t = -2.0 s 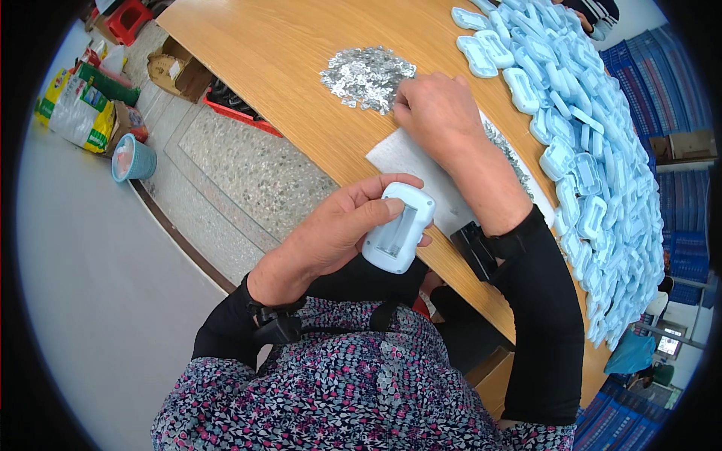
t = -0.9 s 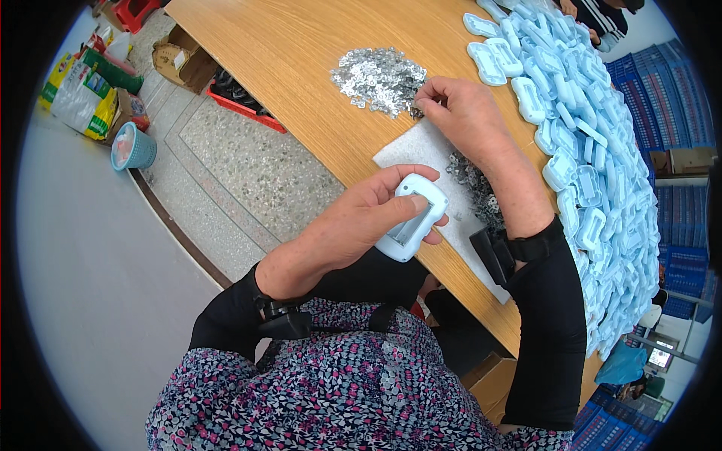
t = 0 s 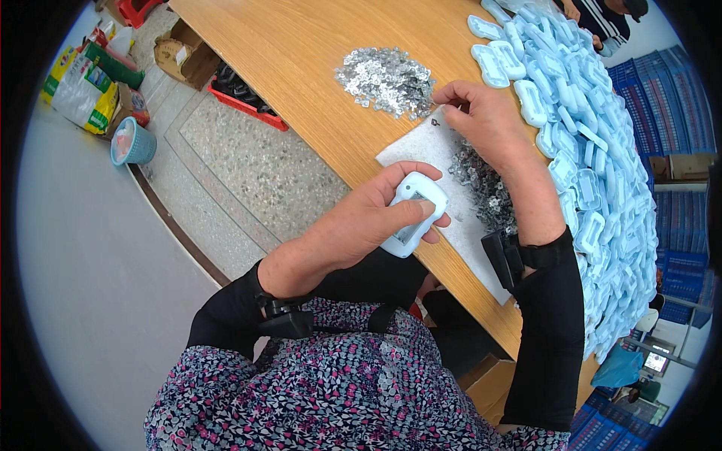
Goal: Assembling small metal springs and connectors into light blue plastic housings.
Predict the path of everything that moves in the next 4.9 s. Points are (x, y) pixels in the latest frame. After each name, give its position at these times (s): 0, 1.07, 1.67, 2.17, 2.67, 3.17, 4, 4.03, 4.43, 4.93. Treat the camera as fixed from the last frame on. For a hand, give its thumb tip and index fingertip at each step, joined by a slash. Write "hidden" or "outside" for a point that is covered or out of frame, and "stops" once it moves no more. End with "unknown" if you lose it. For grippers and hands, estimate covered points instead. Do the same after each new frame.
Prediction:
light blue plastic housing: (412, 214) (437, 206) (450, 242) (458, 257) (461, 263) (482, 279) (472, 264) (471, 267) (463, 259) (493, 264)
small metal connector: (441, 106) (480, 203) (492, 238) (489, 249) hidden hidden hidden hidden hidden hidden
left hand: (431, 205)/(438, 178) (475, 203)/(473, 171) (468, 185)/(492, 215) (486, 204)/(495, 236) (488, 210)/(500, 234) (489, 262)/(503, 241) (505, 239)/(520, 244) (506, 242)/(521, 246) (494, 223)/(521, 233) (500, 270)/(505, 244)
right hand: (447, 110)/(443, 101) (491, 208)/(487, 201) (503, 244)/(507, 239) (500, 257)/(507, 253) (508, 257)/(507, 246) (513, 260)/(505, 254) (509, 255)/(501, 240) (510, 254)/(501, 242) (509, 261)/(496, 246) (526, 272)/(520, 256)

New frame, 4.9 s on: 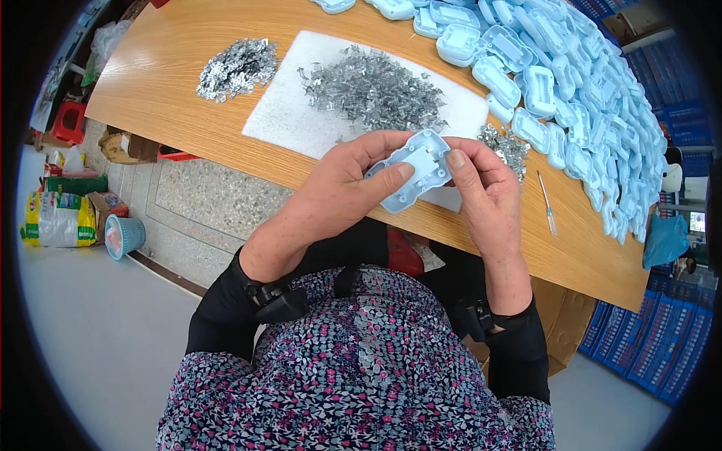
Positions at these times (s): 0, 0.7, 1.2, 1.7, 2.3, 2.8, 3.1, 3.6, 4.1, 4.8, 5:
light blue plastic housing: (411, 170) (454, 200) (483, 224) (543, 321) (520, 308) (520, 308) (520, 308) (520, 308) hidden hidden hidden
light blue plastic housing: (530, 130) (530, 130) (530, 130) (530, 130) (530, 130) (530, 130) (530, 130) (530, 130) (532, 132) (559, 137) (534, 149)
left hand: (410, 172)/(414, 142) (453, 202)/(456, 171) (473, 197)/(482, 190) (399, 213)/(414, 206) unknown
right hand: (453, 161)/(440, 147) (484, 192)/(473, 172) (517, 211)/(501, 194) (546, 324)/(535, 323) (479, 321)/(484, 321) (448, 327)/(449, 327) (446, 311)/(447, 321) (480, 322)/(486, 327) (545, 165)/(542, 140) (570, 148)/(565, 138) (555, 170)/(537, 151)

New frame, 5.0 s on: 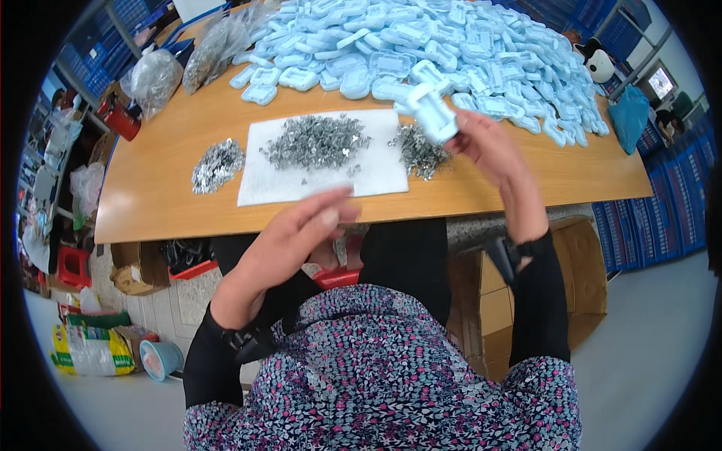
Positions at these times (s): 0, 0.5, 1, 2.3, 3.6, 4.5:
light blue plastic housing: (432, 114) (315, 192) (335, 183) (345, 149) (344, 122) (466, 116)
small metal spring contact: hidden hidden hidden (394, 147) (395, 125) hidden
left hand: (336, 219)/(349, 200) (321, 165)/(335, 156) (334, 156)/(369, 178) (367, 145)/(375, 136) (378, 125)/(378, 111) (185, 76)/(178, 68)
right hand: (459, 118)/(443, 117) (431, 186)/(420, 180) (453, 120)/(452, 114) (408, 142)/(403, 136) (401, 130)/(402, 133) (495, 129)/(492, 123)

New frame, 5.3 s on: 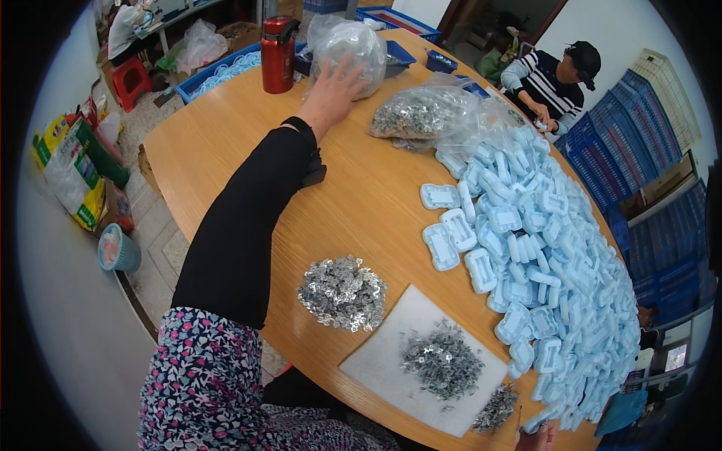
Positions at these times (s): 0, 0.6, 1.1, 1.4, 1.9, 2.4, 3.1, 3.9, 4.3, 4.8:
left hand: (348, 97)/(366, 77) (340, 107)/(350, 97) (338, 107)/(337, 99) (328, 105)/(326, 93) (343, 107)/(347, 97) (331, 98)/(334, 88) (343, 107)/(346, 92) (341, 124)/(337, 97) (341, 119)/(343, 107) (335, 114)/(338, 103)
right hand: (544, 429)/(545, 419) (543, 425)/(544, 418) (547, 425)/(547, 419) (547, 425)/(549, 419) (549, 428)/(551, 421) (553, 423)/(553, 416) (554, 430)/(556, 421) (541, 437)/(542, 432) stops

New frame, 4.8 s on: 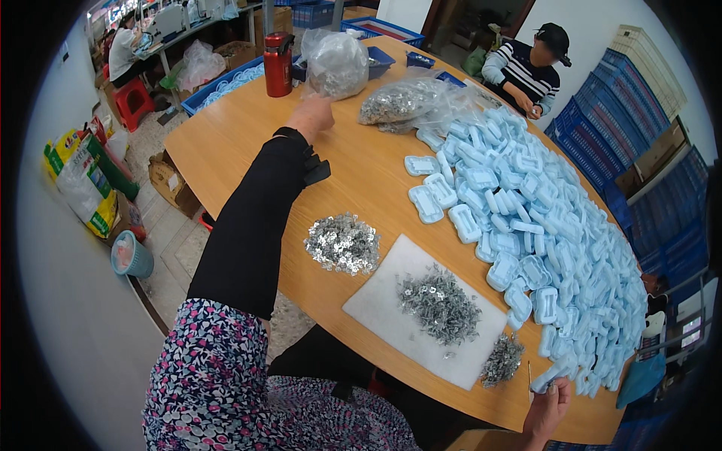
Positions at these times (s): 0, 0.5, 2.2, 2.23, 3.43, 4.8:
light blue plastic housing: (551, 375) (552, 357) (454, 360) (454, 360) (452, 368) (458, 360)
left hand: (326, 110)/(328, 102) (345, 114)/(343, 100) (462, 328)/(481, 345) (462, 329)/(481, 346) (464, 341)/(474, 354) (471, 354)/(483, 353)
right hand: (556, 386)/(554, 385) (556, 369)/(556, 369) (479, 355)/(482, 356) (478, 356)/(482, 357) (470, 379)/(476, 372) (491, 366)/(490, 352)

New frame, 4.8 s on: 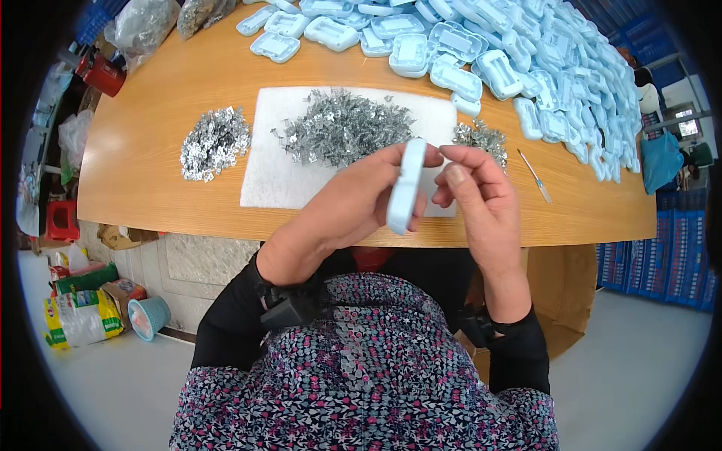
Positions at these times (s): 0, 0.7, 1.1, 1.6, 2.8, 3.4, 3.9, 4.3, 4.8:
light blue plastic housing: (406, 186) (392, 192) (388, 193) (443, 220) (372, 175) (366, 160) (400, 178) (393, 210) (394, 205)
small metal spring contact: hidden hidden hidden hidden (412, 159) (431, 188) (439, 187) (433, 195) (417, 182)
left hand: (415, 169)/(440, 160) (394, 159)/(428, 157) (392, 173)/(425, 160) (444, 211)/(451, 184) (393, 163)/(391, 130) (352, 128)/(391, 112) (353, 133)/(396, 124) (396, 175)/(424, 190) (388, 166)/(422, 170)
right hand: (455, 174)/(444, 154) (421, 173)/(408, 167) (443, 178)/(427, 170) (463, 223)/(459, 196) (420, 154)/(412, 157) (433, 189)/(422, 182) (442, 189)/(439, 186) (442, 199)/(441, 194) (427, 193)/(428, 184)

